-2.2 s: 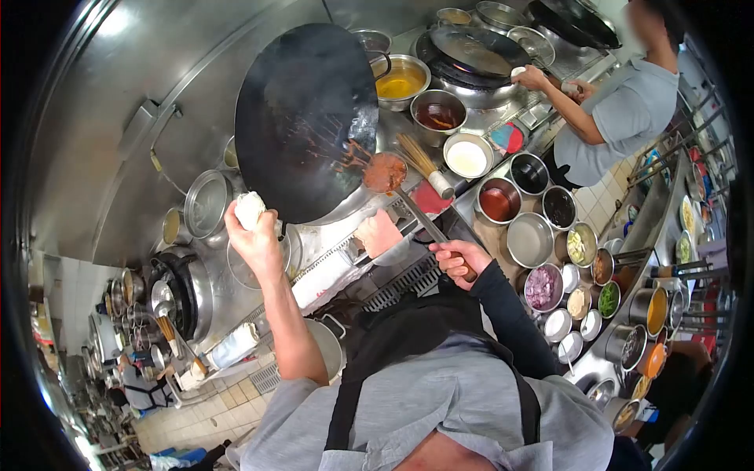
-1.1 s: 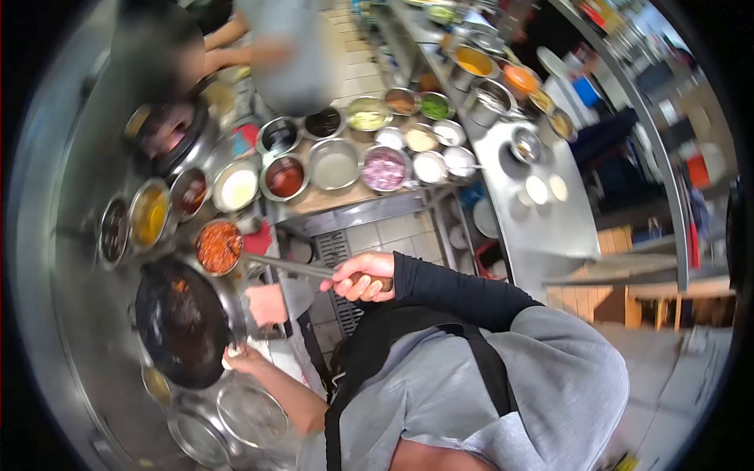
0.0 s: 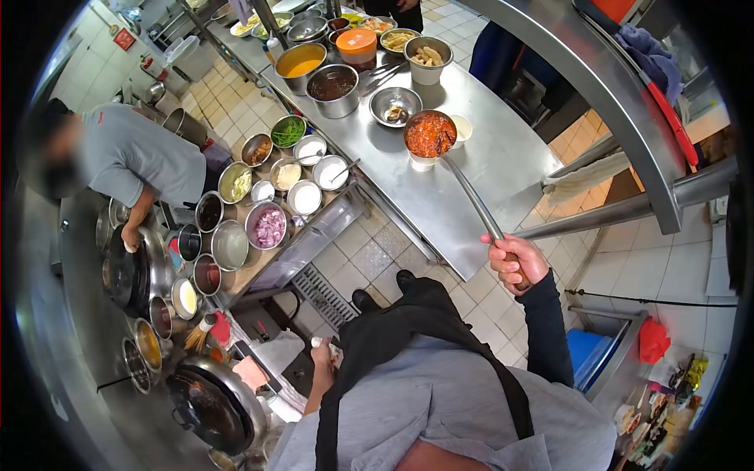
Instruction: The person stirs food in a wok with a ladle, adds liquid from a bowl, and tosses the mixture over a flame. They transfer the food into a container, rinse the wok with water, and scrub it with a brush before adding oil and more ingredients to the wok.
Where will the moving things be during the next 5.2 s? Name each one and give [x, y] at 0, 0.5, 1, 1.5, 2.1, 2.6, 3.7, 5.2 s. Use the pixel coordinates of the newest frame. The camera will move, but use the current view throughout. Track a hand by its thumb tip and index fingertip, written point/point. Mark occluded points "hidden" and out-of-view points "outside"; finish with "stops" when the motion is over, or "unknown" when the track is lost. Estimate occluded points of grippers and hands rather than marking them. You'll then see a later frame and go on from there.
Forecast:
long-handled steel ladle: [462, 183] [467, 180] [468, 180] [468, 182] [460, 184] [457, 189] [459, 190] [183, 422]
wadded white cloth: [323, 346] [315, 336] [321, 338] [315, 334] [313, 328] [314, 325] [329, 322] [240, 416]
left hand: [327, 336]/[329, 343] [323, 328]/[324, 334] [325, 326]/[325, 332] [322, 324]/[321, 330] [321, 322]/[322, 328] [322, 320]/[322, 327] [339, 319]/[335, 324] [232, 421]/[235, 412]
right hand: [502, 241]/[488, 239] [499, 242]/[486, 238] [489, 247]/[483, 241] [475, 256]/[473, 247] [465, 270]/[471, 256] [469, 275]/[473, 261] [476, 264]/[478, 253] [207, 404]/[209, 403]

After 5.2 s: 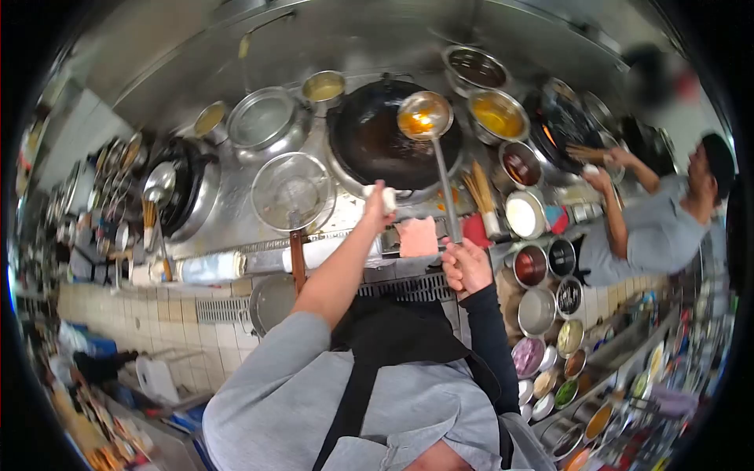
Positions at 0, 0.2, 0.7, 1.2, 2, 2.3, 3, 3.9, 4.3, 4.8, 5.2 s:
long-handled steel ladle: [441, 165] [426, 122] [352, 80] [318, 82] [284, 100] [279, 118] [406, 117] [274, 121] [330, 94] [410, 154] [385, 152]
wadded white cloth: [383, 198] [397, 195] [405, 213] [379, 388] [337, 362] [354, 381] [323, 333] [314, 389] [245, 348] [381, 191] [390, 197]
left hand: [382, 183]/[390, 194] [403, 187]/[404, 191] [408, 200]/[408, 210] [367, 374]/[369, 378] [340, 352]/[341, 357] [354, 369]/[356, 374] [323, 320]/[323, 324] [311, 378]/[313, 380] [236, 336]/[242, 336] [362, 179]/[391, 178] [401, 200]/[381, 194]
right hand: [450, 245]/[447, 241] [443, 187]/[440, 187] [364, 104]/[367, 102] [337, 115]/[344, 110] [317, 128]/[318, 118] [287, 118]/[285, 125] [444, 120]/[439, 130] [277, 118]/[276, 124] [361, 106]/[354, 114] [418, 182]/[421, 194] [485, 226]/[493, 218]

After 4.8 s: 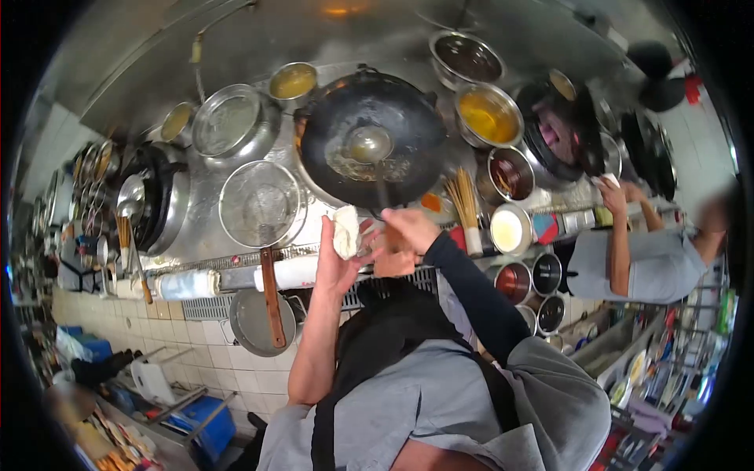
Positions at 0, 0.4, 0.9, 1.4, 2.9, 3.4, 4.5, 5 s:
long-handled steel ladle: [379, 183] [349, 174] [381, 203] [369, 198] [320, 242] [335, 213] [287, 257] [290, 257]
wadded white cloth: [345, 231] [358, 226] [357, 230] [348, 227] [326, 303] [343, 281] [316, 295] [342, 300]
bamboo wok brush: [465, 210] [464, 207] [419, 137] [376, 128] [369, 158] [378, 136] [346, 121] [353, 123]
left hand: [322, 220]/[357, 213] [370, 230]/[349, 221] [336, 214]/[370, 223] [326, 215]/[357, 220] [334, 316]/[317, 301] [357, 288]/[334, 270] [322, 291]/[302, 291] [352, 290]/[348, 292]
right hand: [388, 219]/[391, 230] [466, 241]/[476, 231] [453, 166]/[451, 142] [403, 135]/[397, 128] [402, 187]/[401, 166] [401, 150]/[401, 137] [364, 136]/[368, 128] [372, 131]/[375, 126]

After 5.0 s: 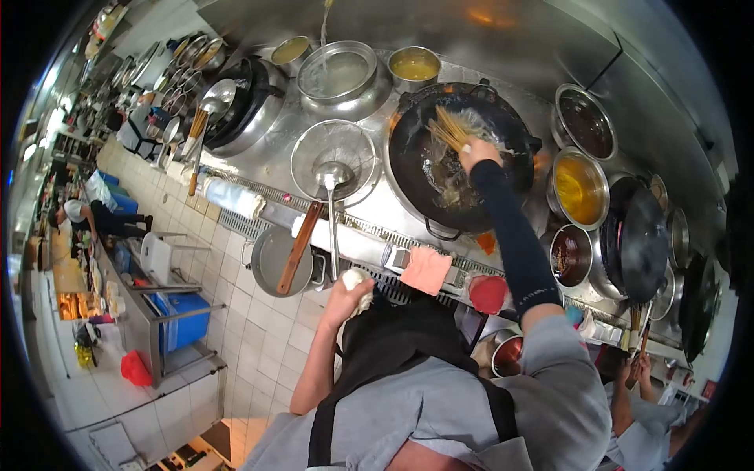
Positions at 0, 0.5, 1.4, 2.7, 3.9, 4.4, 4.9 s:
wadded white cloth: [357, 286] [350, 286] [368, 277] [394, 260] [415, 247] [439, 233] [417, 233]
bamboo wok brush: [452, 132] [484, 137] [421, 152] [447, 203] [492, 209] [476, 195] [446, 204]
left hand: [370, 282]/[367, 282] [365, 283]/[359, 280] [383, 273]/[378, 268] [405, 246]/[406, 257] [412, 221]/[425, 240] [453, 227]/[451, 234] [426, 230]/[428, 234]
right hand: [465, 148]/[470, 145] [496, 152]/[499, 151] [422, 181]/[426, 171] [474, 217]/[474, 212] [510, 237]/[515, 231] [482, 223]/[484, 216] [461, 221]/[458, 212]

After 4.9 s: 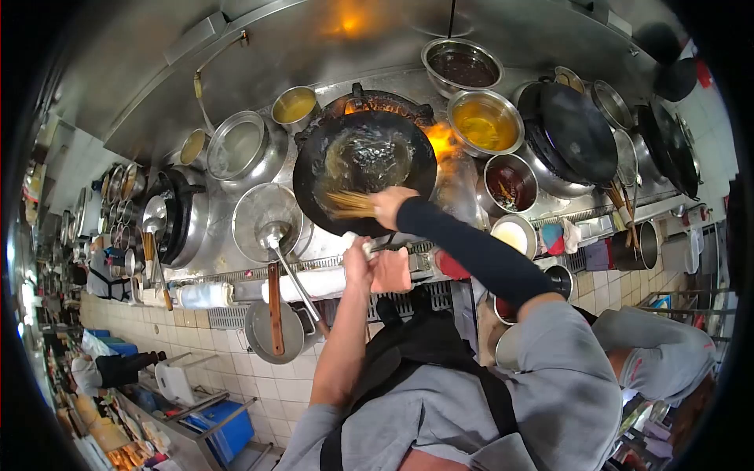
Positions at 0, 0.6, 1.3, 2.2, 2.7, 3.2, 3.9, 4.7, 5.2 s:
black wok: [365, 172] [366, 176] [385, 163] [366, 161] stops
long-handled steel ladle: [291, 274] [291, 274] [291, 274] [291, 274] [273, 257] [223, 176] [235, 160] [346, 177] [302, 209]
wadded white cloth: [357, 244] [326, 233] [332, 236] [357, 230] [279, 314] [259, 326] [259, 326] [302, 285] [321, 265]
bamboo wok brush: [356, 205] [485, 240] [455, 232] [434, 223] [434, 223] [434, 223] [434, 223] [434, 223] [447, 227]
left hand: [363, 237]/[367, 239] [338, 235]/[338, 238] [346, 241]/[324, 225] [367, 225]/[368, 226] [277, 311]/[278, 294] [261, 318]/[257, 309] [261, 317]/[260, 311] [296, 273]/[319, 273] [334, 264]/[328, 257]
right hand: [382, 212]/[377, 206] [495, 257]/[496, 248] [456, 239]/[456, 235] [406, 290]/[406, 280] [302, 287]/[298, 291] [229, 181]/[232, 181] [241, 164]/[244, 169] [362, 218]/[369, 223] [441, 256]/[459, 241]

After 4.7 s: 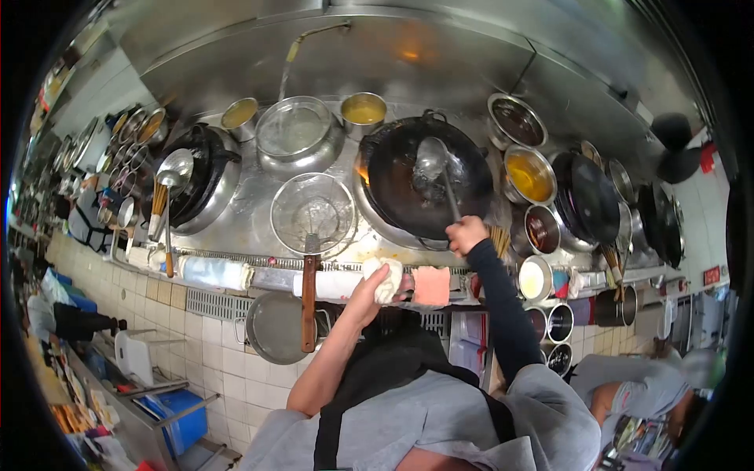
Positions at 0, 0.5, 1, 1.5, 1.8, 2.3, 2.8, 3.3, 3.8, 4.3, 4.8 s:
black wok: [429, 180] [429, 180] [429, 180] [429, 180] [429, 180] [429, 182] [431, 187] [453, 190] [495, 202] [433, 196] [438, 183]
long-handled steel ladle: [448, 188] [396, 206] [323, 244] [330, 260] stops
wadded white cloth: [383, 278] [401, 263] [355, 306] [360, 299] [408, 271] [426, 243] [401, 251] [416, 224] [449, 264] [392, 245] [418, 252]
bamboo wok brush: [500, 244] [499, 254] [514, 235] [417, 159] [455, 182] [483, 183] [507, 230] [525, 276] [488, 263] [509, 260] [500, 259]
left hand: [384, 264]/[400, 269] [418, 264]/[406, 257] [369, 308]/[351, 305] [375, 298]/[365, 295] [400, 255]/[411, 263] [437, 238]/[437, 243] [412, 247]/[407, 247] [427, 234]/[419, 229] [454, 269]/[443, 248] [404, 246]/[401, 247] [425, 238]/[428, 250]
right hand: [448, 228]/[451, 234] [482, 280]/[497, 269] [521, 275]/[521, 261] [419, 178]/[423, 178] [461, 196]/[463, 189] [492, 203]/[492, 197] [515, 241]/[508, 234] [518, 291]/[511, 285] [476, 249]/[471, 255] [492, 289]/[508, 272] [372, 335]/[368, 332]

